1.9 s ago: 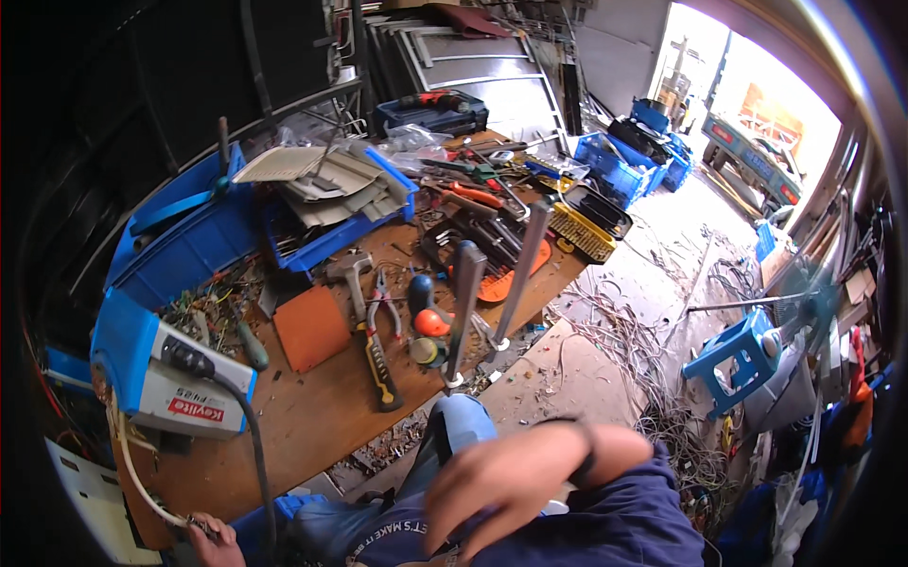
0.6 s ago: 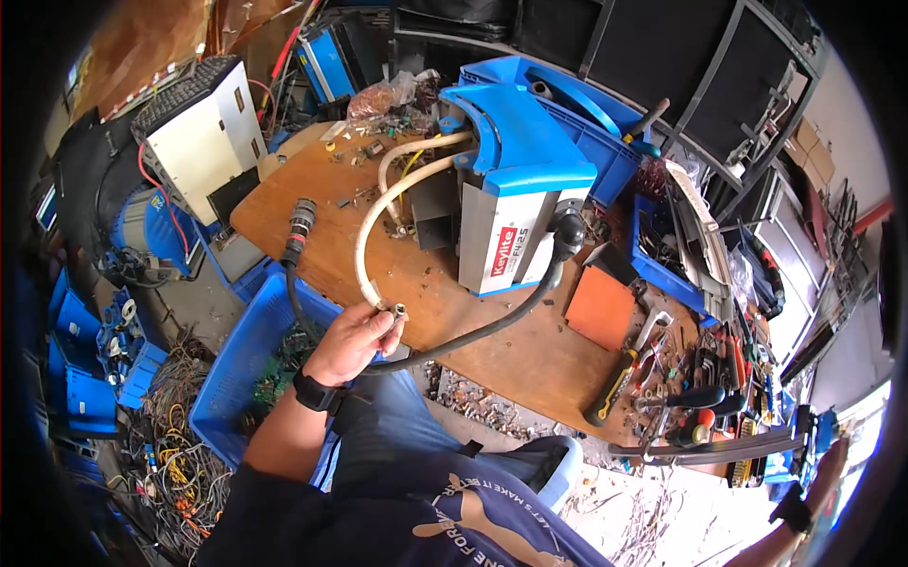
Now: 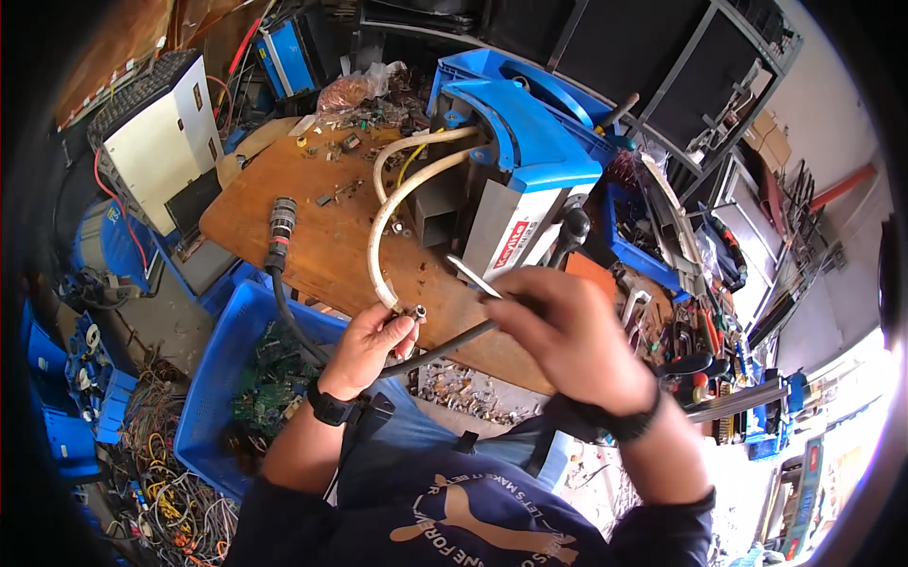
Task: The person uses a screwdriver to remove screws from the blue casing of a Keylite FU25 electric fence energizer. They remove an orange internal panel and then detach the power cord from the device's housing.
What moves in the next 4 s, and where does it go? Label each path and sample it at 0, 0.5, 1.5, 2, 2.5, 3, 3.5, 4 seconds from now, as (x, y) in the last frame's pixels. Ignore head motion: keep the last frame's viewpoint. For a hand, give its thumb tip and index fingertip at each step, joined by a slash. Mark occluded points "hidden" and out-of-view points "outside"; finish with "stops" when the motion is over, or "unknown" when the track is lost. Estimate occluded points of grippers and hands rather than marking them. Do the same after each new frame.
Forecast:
small screwdriver: (490, 289) (426, 280) (417, 295) (414, 301) (414, 298) hidden hidden hidden
left hand: (407, 320)/(419, 320) (415, 313)/(420, 316) (392, 302)/(417, 312) (381, 292)/(411, 319) (387, 293)/(407, 318) (406, 306)/(402, 321) (400, 300)/(393, 321) (394, 303)/(393, 314)
right hand: (493, 311)/(494, 301) (429, 297)/(430, 299) (423, 307)/(411, 294) (421, 321)/(409, 304) (412, 315)/(420, 311) (419, 294)/(428, 307) (419, 305)/(411, 303) (414, 301)/(409, 296)

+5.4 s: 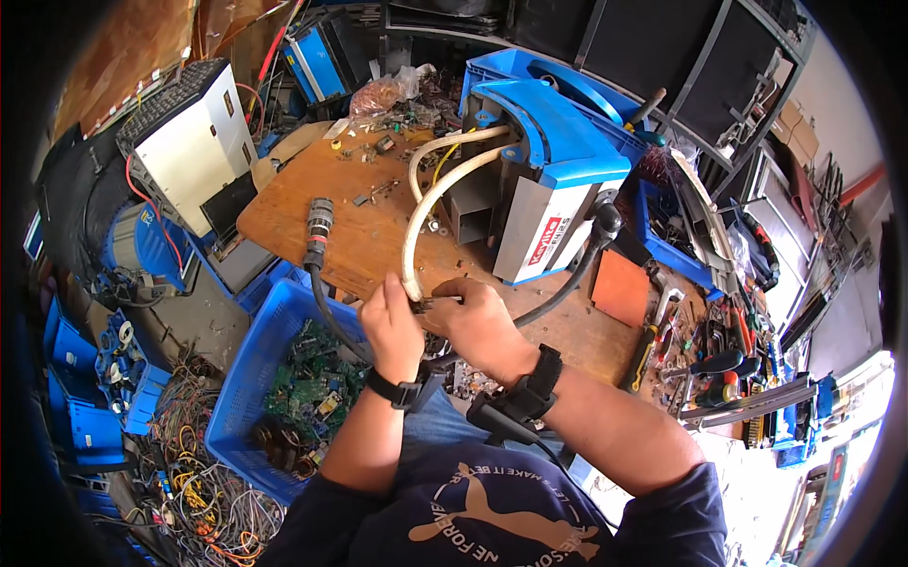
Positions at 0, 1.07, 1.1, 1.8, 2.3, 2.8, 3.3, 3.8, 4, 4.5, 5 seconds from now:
cream hose with metal fitting: (427, 201) (414, 187) (412, 189) (420, 203) (420, 202) (421, 200) (422, 198) (423, 200) (420, 201) (421, 186) (423, 194)
small screwdriver: (448, 299) (449, 268) (448, 266) (458, 282) (468, 297) (453, 291) (450, 294) (446, 304) (450, 297) (419, 302) (436, 308)
left hand: (392, 274)/(410, 291) (410, 248)/(409, 274) (408, 248)/(408, 274) (414, 262)/(438, 276) (414, 259)/(427, 292) (413, 258)/(431, 283) (415, 258)/(432, 290) (416, 258)/(436, 291) (416, 256)/(439, 286) (394, 261)/(419, 279) (410, 256)/(440, 282)
right hand: (437, 302)/(437, 305) (430, 308)/(433, 297) (430, 311)/(432, 296) (449, 308)/(430, 308) (477, 279)/(450, 277) (431, 301)/(470, 323) (449, 316)/(460, 298) (445, 320)/(451, 300) (445, 320)/(443, 299) (421, 311)/(430, 292) (441, 314)/(436, 295)

